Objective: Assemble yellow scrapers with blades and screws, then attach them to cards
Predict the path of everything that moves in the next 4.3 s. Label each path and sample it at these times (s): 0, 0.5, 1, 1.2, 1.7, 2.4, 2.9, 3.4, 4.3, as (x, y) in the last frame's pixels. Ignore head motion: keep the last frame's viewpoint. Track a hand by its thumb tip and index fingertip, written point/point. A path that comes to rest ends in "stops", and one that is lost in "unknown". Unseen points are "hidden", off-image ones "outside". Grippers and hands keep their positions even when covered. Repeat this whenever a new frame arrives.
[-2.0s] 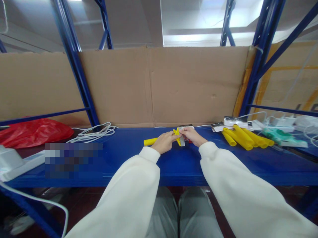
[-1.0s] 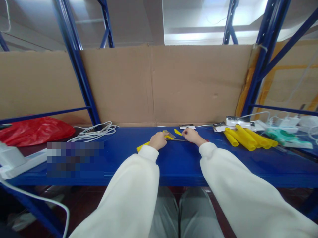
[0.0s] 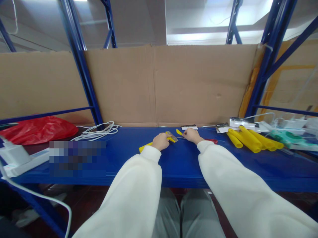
yellow clamp plate: (180, 133) (178, 132) (184, 124) (187, 126) (182, 136) (178, 136) (177, 138) stops
left hand: (167, 141)/(171, 136) (169, 142)/(174, 137) (171, 142)/(175, 137) stops
right hand: (182, 134)/(183, 136) (185, 134)/(183, 134) (188, 121)/(188, 123) (188, 121)/(187, 123) (182, 135)/(181, 134) (176, 133)/(180, 134) (174, 134)/(179, 137) (175, 135)/(178, 137) (179, 135)/(179, 136)

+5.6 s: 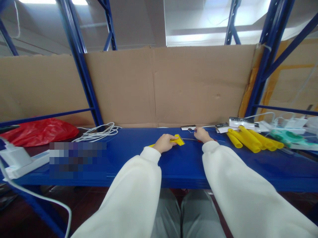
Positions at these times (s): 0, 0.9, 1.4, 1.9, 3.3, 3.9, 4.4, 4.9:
yellow clamp plate: (179, 139) (179, 142) (180, 142) (180, 143) (182, 145) stops
small metal screw: hidden hidden (192, 131) hidden (179, 139) (179, 137) (181, 139) hidden

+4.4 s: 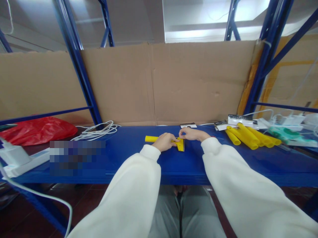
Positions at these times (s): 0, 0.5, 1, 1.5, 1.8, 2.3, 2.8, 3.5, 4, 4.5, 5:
yellow scraper handle: (162, 140) (162, 140) (160, 138) (159, 141) (157, 139) (155, 139) stops
yellow clamp plate: (181, 144) (182, 143) (178, 135) (177, 137) (176, 135) (173, 133) stops
left hand: (175, 145)/(179, 141) (176, 144)/(180, 141) (174, 138)/(177, 135) (172, 139)/(175, 133) (169, 135)/(174, 131) (165, 134)/(169, 131) stops
right hand: (182, 137)/(180, 139) (180, 136)/(179, 134) (176, 134)/(176, 134) (173, 134)/(176, 134) (172, 131)/(175, 133) (175, 134)/(174, 135) (174, 136)/(174, 136) (177, 132)/(178, 132) (190, 129)/(189, 130) (174, 136)/(176, 138) (174, 137)/(176, 138)

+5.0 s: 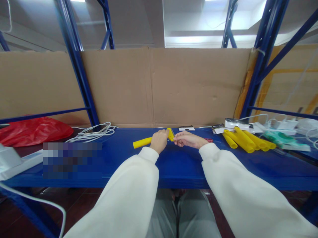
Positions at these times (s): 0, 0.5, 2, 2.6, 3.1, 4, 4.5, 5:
yellow scraper handle: (152, 139) (151, 138) (156, 142) (156, 137) (155, 136) (161, 150) stops
yellow clamp plate: (170, 134) (171, 136) (172, 136) (169, 127) (147, 121) (167, 136) stops
small metal screw: hidden hidden hidden (187, 134) (185, 129) (172, 136) stops
left hand: (164, 135)/(168, 131) (164, 136)/(167, 134) (172, 138)/(174, 135) (169, 129)/(171, 125) (154, 119)/(152, 121) (170, 139)/(170, 138) stops
right hand: (172, 140)/(174, 141) (171, 141)/(173, 142) (189, 134)/(185, 132) (187, 135)/(187, 136) (184, 131)/(185, 134) (170, 139)/(173, 138) stops

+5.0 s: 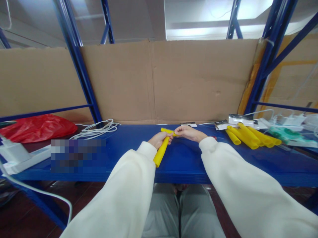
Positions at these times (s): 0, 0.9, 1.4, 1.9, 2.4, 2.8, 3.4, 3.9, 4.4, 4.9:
yellow clamp plate: (169, 132) (169, 131) (167, 131) (161, 132) stops
red-handled screwdriver: (198, 138) (198, 138) (198, 138) (194, 137) (194, 136) (194, 135) (194, 135) (194, 135) (193, 132) (193, 133)
left hand: (172, 135)/(173, 134) (173, 134)/(173, 133) (170, 133)/(171, 132) (165, 134)/(166, 134) (165, 134)/(167, 135) (166, 134)/(169, 134) (167, 135)/(169, 134) (168, 135)/(169, 134) (168, 135)/(168, 135) (166, 138)/(167, 138)
right hand: (173, 135)/(176, 133) (172, 133)/(175, 133) (177, 124)/(179, 127) (195, 138)/(199, 138) (196, 138)/(199, 137) (194, 137)/(197, 136) (195, 137)/(198, 136) (195, 137)/(197, 136) (196, 133)/(196, 132) (195, 133)/(195, 133)

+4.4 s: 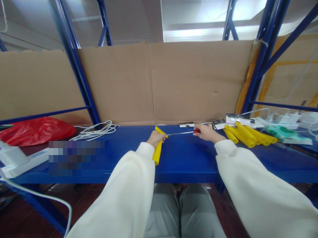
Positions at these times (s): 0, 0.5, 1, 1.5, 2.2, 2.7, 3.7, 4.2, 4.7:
right hand: (194, 133)/(195, 132) (193, 132)/(193, 133) (192, 137)/(192, 133) (191, 136)/(192, 134) (190, 137)/(192, 134) stops

